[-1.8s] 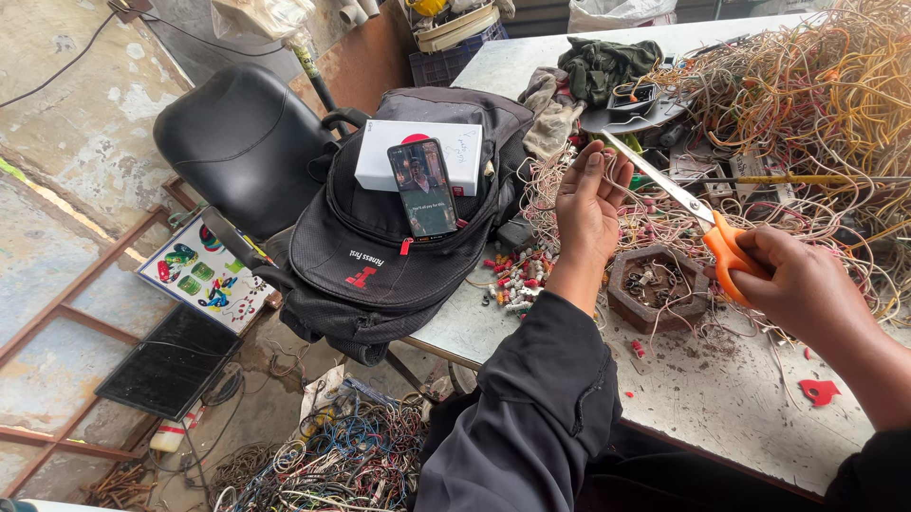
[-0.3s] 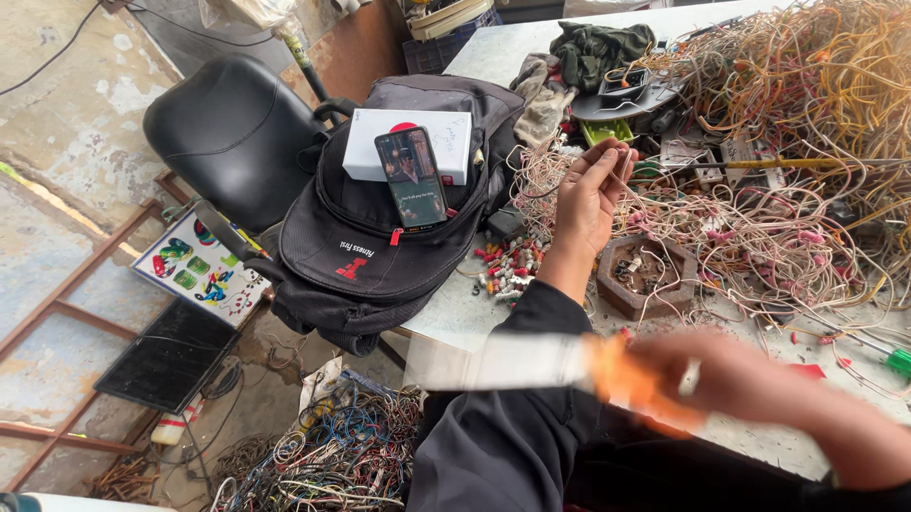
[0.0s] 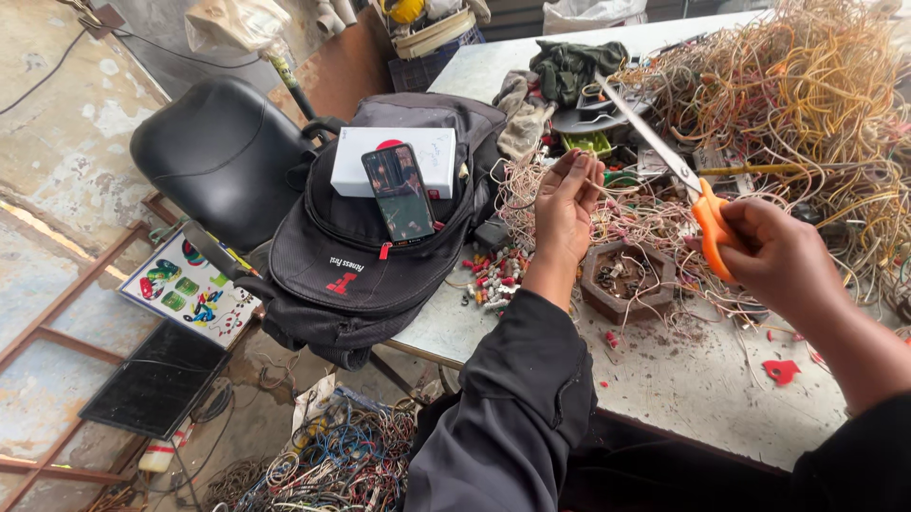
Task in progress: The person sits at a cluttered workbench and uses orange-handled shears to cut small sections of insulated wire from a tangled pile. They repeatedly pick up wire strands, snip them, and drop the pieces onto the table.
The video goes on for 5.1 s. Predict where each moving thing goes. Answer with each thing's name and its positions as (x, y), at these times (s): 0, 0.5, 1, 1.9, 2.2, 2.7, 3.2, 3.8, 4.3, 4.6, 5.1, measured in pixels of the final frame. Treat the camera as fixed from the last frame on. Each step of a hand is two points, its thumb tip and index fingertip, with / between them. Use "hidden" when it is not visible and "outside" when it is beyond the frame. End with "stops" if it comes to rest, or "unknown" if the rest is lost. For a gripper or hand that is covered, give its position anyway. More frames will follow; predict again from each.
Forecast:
orange-handled scissors: (692, 185) (670, 204) (675, 199) (682, 194) (688, 195) (680, 196) (686, 197) (682, 201) (706, 193) (658, 242) (637, 258)
thin pale wire with red tip: (592, 181) (590, 190) (605, 195) (630, 188) (635, 193) (637, 183) (643, 186) (633, 178) (616, 178) (592, 163) (546, 158)
left hand: (582, 161)/(580, 152) (581, 163)/(578, 154) (597, 170)/(602, 150) (616, 176)/(626, 164) (627, 181)/(634, 174) (624, 176)/(627, 168) (637, 183)/(638, 179) (629, 177)/(632, 164) (610, 178)/(616, 164) (578, 170)/(577, 162) (545, 159)/(550, 161)
right hand: (707, 244)/(716, 214) (699, 259)/(709, 226) (694, 265)/(719, 222) (696, 268)/(735, 209) (690, 271)/(736, 220) (683, 271)/(723, 231) (682, 268)/(731, 226) (697, 262)/(720, 236) (700, 253)/(733, 235) (664, 284)/(668, 285) (657, 295)/(654, 293)

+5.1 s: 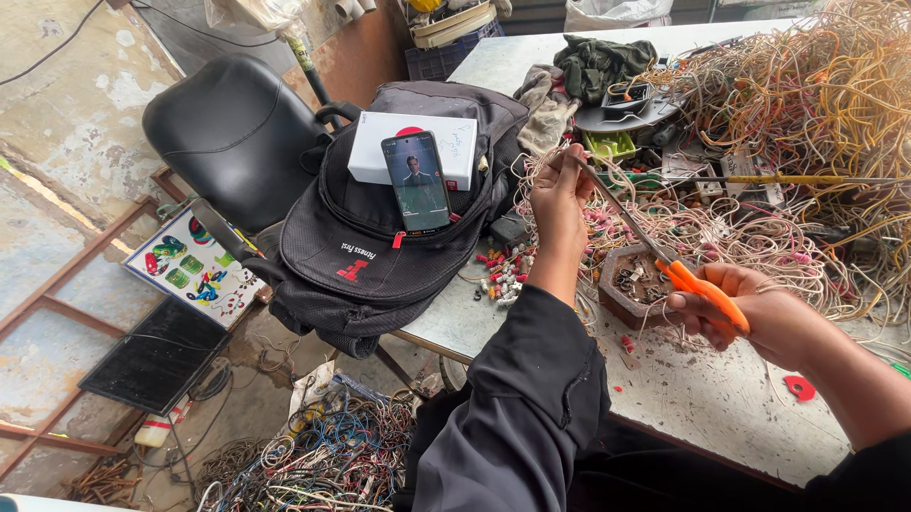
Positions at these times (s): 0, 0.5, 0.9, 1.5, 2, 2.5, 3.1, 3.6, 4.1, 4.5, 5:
orange-handled scissors: (660, 257) (718, 220) (701, 254) (679, 248) (690, 233) (694, 231) (700, 223) (693, 226) (704, 218) stops
thin pale wire with red tip: (572, 151) (591, 151) (578, 142) (607, 140) (663, 153) (667, 161) (678, 167) stops
left hand: (571, 152)/(575, 154) (589, 151)/(592, 155) (572, 154)/(567, 145) (591, 150)/(586, 137) (646, 166)/(642, 153) (657, 167)/(656, 155) (671, 175)/(672, 160) (667, 172)/(671, 159) (666, 170)/(670, 153) (671, 171)/(677, 155) (670, 172)/(675, 158)
right hand: (679, 297)/(675, 294) (721, 249)/(712, 254) (710, 284)/(710, 286) (706, 281)/(692, 298) (716, 261)/(692, 283) (719, 257)/(693, 281) (717, 248)/(705, 269) (706, 257)/(696, 265) (731, 254)/(696, 269) (727, 247)/(698, 267) (710, 258)/(698, 265)

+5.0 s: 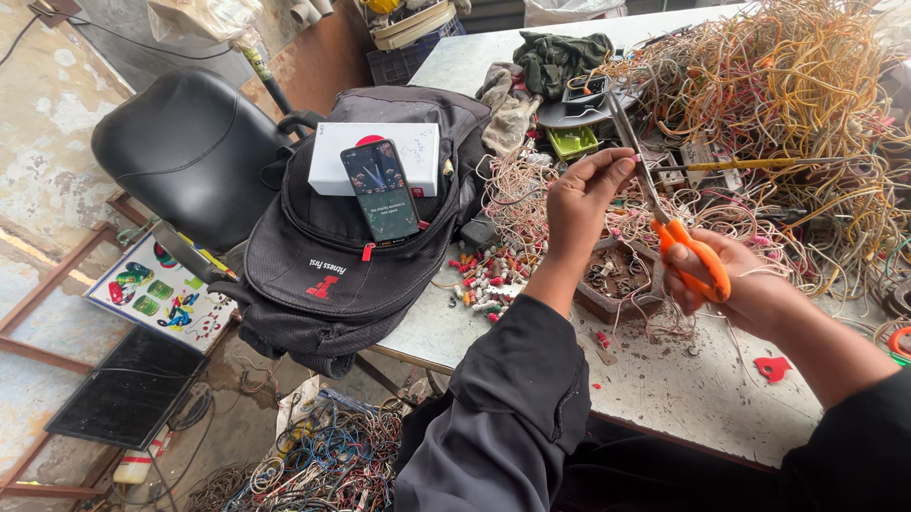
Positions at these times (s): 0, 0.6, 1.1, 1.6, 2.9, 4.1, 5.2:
orange-handled scissors: (659, 212) (668, 209) (757, 154) (695, 183) (676, 191) (674, 195) (726, 172)
thin pale insulated wire: hidden hidden hidden (615, 175) (598, 163) (628, 176) (616, 172)
left hand: (626, 165)/(630, 151) (632, 166)/(636, 152) (610, 215)/(591, 212) (612, 168)/(606, 168) (598, 164)/(600, 145) (617, 179)/(617, 164) (602, 171)/(595, 167)
right hand: (671, 247)/(661, 255) (680, 238)/(673, 257) (778, 179)/(721, 210) (708, 224)/(690, 226) (703, 261)/(729, 206) (690, 272)/(724, 229) (725, 212)/(725, 215)

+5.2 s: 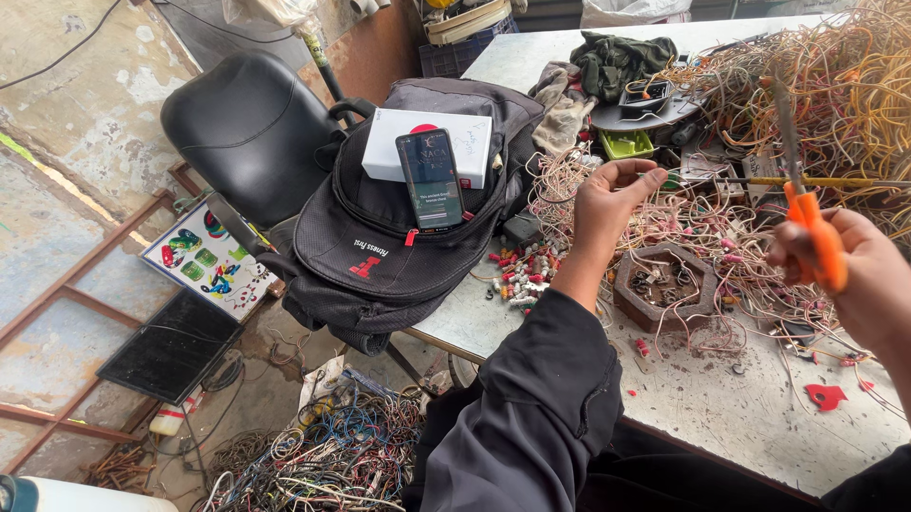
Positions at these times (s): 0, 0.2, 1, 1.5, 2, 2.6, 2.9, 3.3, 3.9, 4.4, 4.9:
orange-handled scissors: (796, 185) (798, 180) (690, 249) (693, 245) (778, 190) (691, 249) (714, 238) (692, 253) (701, 242) (712, 232) (715, 225)
thin pale insulated wire: (675, 176) (659, 173) (599, 138) (625, 140) (606, 141) (618, 141) (629, 147) (609, 144) (648, 154) (687, 168) (703, 168)
left hand: (660, 174)/(652, 170) (645, 168)/(643, 166) (591, 153)/(589, 145) (614, 157)/(614, 143) (595, 150)/(598, 140) (614, 149)/(614, 139) (620, 152)/(627, 143) (603, 151)/(601, 141) (644, 159)/(643, 151) (675, 175)/(684, 162) (692, 175)/(697, 163)
right hand: (792, 226)/(789, 230) (829, 220)/(787, 242) (725, 267)/(708, 301) (726, 266)/(708, 292) (792, 224)/(778, 249) (720, 268)/(701, 300) (736, 257)/(722, 276) (718, 286)/(713, 310) (752, 254)/(710, 285) (764, 240)/(711, 282) (757, 239)/(705, 274)

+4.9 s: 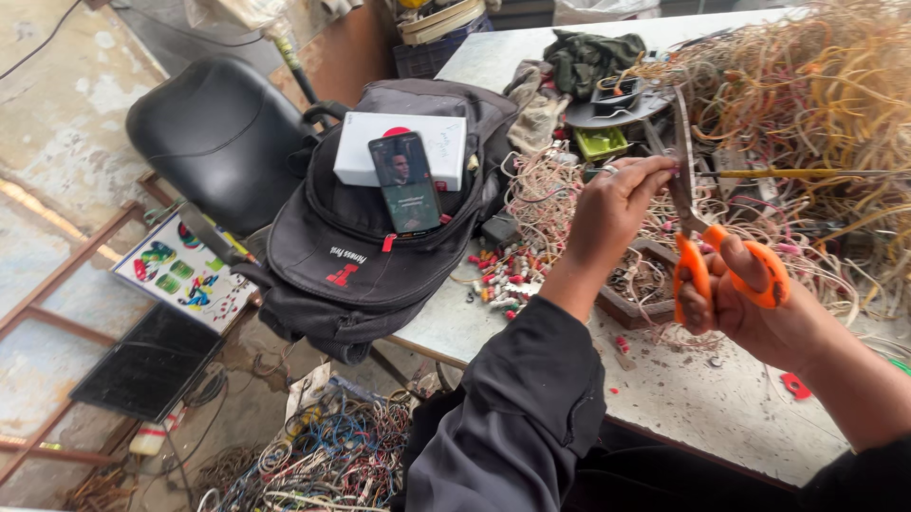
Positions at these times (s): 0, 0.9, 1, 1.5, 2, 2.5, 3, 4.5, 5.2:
orange-handled scissors: (690, 222) (693, 221) (696, 222) (695, 227) (822, 157) (882, 141) (769, 179) (718, 192) (705, 200)
thin pale insulated wire: (676, 166) (676, 167) (677, 168) (681, 170) (563, 156) hidden hidden hidden hidden
left hand: (666, 173)/(670, 161) (668, 176)/(665, 164) (669, 177)/(668, 160) (677, 178)/(674, 170) (570, 158)/(563, 140) (631, 202)/(648, 203) (657, 223)/(661, 206) (633, 162)/(638, 146) (617, 158)/(619, 148)
right hand: (730, 235)/(682, 271) (726, 247)/(686, 270) (725, 247)/(688, 275) (701, 254)/(685, 283) (852, 185)/(760, 217) (842, 189)/(809, 204) (753, 222)/(733, 234) (734, 265)/(761, 245) (724, 270)/(749, 248)

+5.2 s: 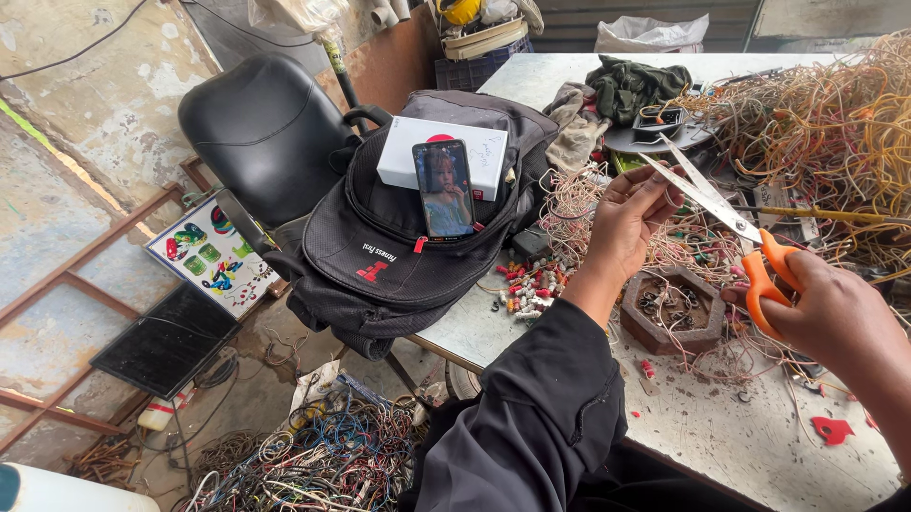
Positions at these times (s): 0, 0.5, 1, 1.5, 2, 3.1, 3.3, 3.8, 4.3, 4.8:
thin pale insulated wire: (669, 185) (676, 197) (670, 198) (672, 196) (684, 191) (686, 185) (687, 184) (670, 181) (665, 171) (654, 165)
left hand: (658, 179)/(661, 169) (662, 182)/(670, 175) (661, 182)/(669, 176) (661, 185)/(672, 180) (669, 189)/(679, 180) (676, 190)/(680, 176) (679, 195)/(684, 181) (671, 188)/(675, 173) (662, 181)/(667, 167) (653, 179)/(656, 162)

